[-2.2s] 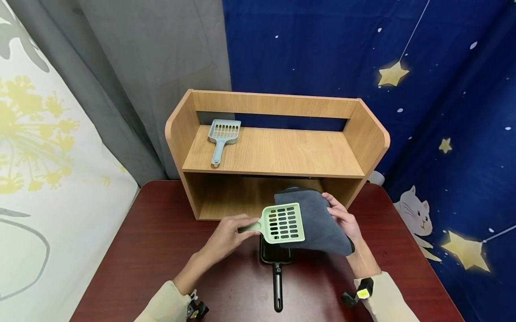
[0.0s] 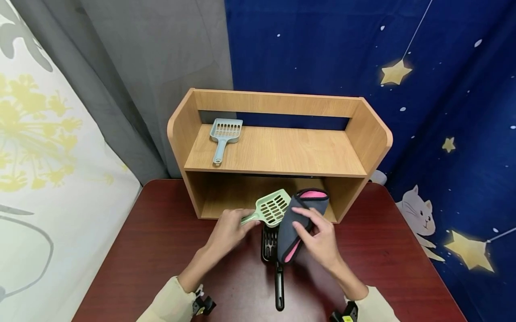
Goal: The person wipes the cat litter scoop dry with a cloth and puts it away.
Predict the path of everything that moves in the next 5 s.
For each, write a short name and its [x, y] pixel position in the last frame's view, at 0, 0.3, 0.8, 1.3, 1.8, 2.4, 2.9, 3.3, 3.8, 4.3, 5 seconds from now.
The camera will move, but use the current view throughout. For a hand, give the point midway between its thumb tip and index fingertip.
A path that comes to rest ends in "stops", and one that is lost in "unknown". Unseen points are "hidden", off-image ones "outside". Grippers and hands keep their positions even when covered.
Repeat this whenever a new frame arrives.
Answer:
light green litter scoop: [269, 209] [270, 210] [274, 205] [273, 204] [277, 181] [266, 147] [263, 141] [258, 138] [263, 136] stops
dark gray cloth with pink lining: [299, 223] [299, 223] [297, 227] [308, 230] [326, 227] [331, 236] stops
left hand: [254, 218] [254, 219] [258, 215] [251, 213] [253, 192] [249, 159] [250, 154] [249, 152] [260, 152] [256, 141] [266, 166]
right hand: [289, 219] [290, 218] [290, 220] [316, 214] [332, 212] [335, 220] [333, 222] stops

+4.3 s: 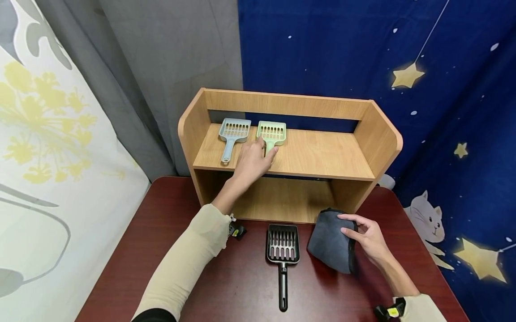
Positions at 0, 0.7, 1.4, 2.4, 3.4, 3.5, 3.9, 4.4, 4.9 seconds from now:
left hand: [264, 141] [274, 166] [278, 215] [272, 253] [266, 254] [264, 254] [261, 258] [262, 255] [260, 251]
right hand: [337, 224] [338, 225] [337, 230] [337, 232] [336, 233] [336, 233] [336, 233] [338, 235] [340, 230]

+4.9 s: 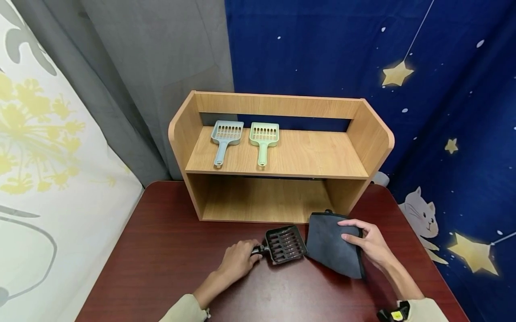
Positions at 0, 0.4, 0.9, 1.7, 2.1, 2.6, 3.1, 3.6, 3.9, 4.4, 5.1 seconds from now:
black litter scoop: [280, 246] [284, 244] [281, 245] [280, 246] [285, 246] [287, 243] [287, 242] [286, 247] [290, 252] [303, 257] [288, 248]
dark gray cloth with pink lining: [334, 244] [322, 240] [307, 240] [306, 239] [313, 239] [317, 238] [325, 236] [329, 232] [326, 229] [296, 225] [317, 225]
left hand: [256, 253] [263, 250] [270, 250] [271, 249] [270, 250] [267, 247] [263, 247] [261, 249] [264, 254] [274, 257] [262, 251]
right hand: [336, 230] [309, 229] [287, 239] [282, 236] [292, 239] [307, 227] [318, 222] [325, 222] [321, 222] [300, 225] [317, 224]

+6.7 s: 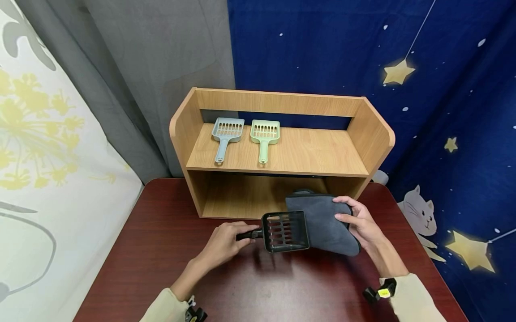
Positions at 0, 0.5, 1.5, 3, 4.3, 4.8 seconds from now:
black litter scoop: [279, 232] [289, 233] [289, 234] [272, 221] [278, 210] [274, 212]
dark gray cloth with pink lining: [324, 224] [318, 221] [319, 221] [330, 224] [295, 241] [305, 230]
left hand: [252, 235] [263, 235] [264, 234] [246, 228] [259, 227] [257, 229]
right hand: [330, 210] [318, 211] [324, 208] [334, 209] [287, 227] [296, 219]

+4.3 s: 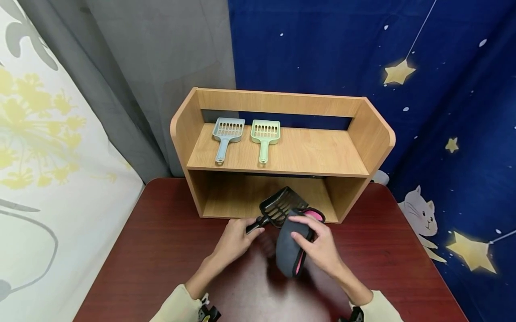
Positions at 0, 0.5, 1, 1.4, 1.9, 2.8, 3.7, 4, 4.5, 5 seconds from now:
black litter scoop: [278, 210] [274, 212] [277, 208] [274, 217] [266, 211] [253, 197] [253, 191] [254, 191] [257, 188] [258, 188]
dark gray cloth with pink lining: [295, 241] [305, 230] [287, 247] [310, 230] [318, 228] [325, 246] [340, 248] [343, 248] stops
left hand: [259, 227] [258, 229] [259, 226] [255, 231] [248, 227] [240, 212] [245, 210] [247, 207] [253, 204] [254, 201]
right hand: [287, 227] [296, 219] [279, 230] [304, 212] [318, 212] [326, 228] [346, 233] stops

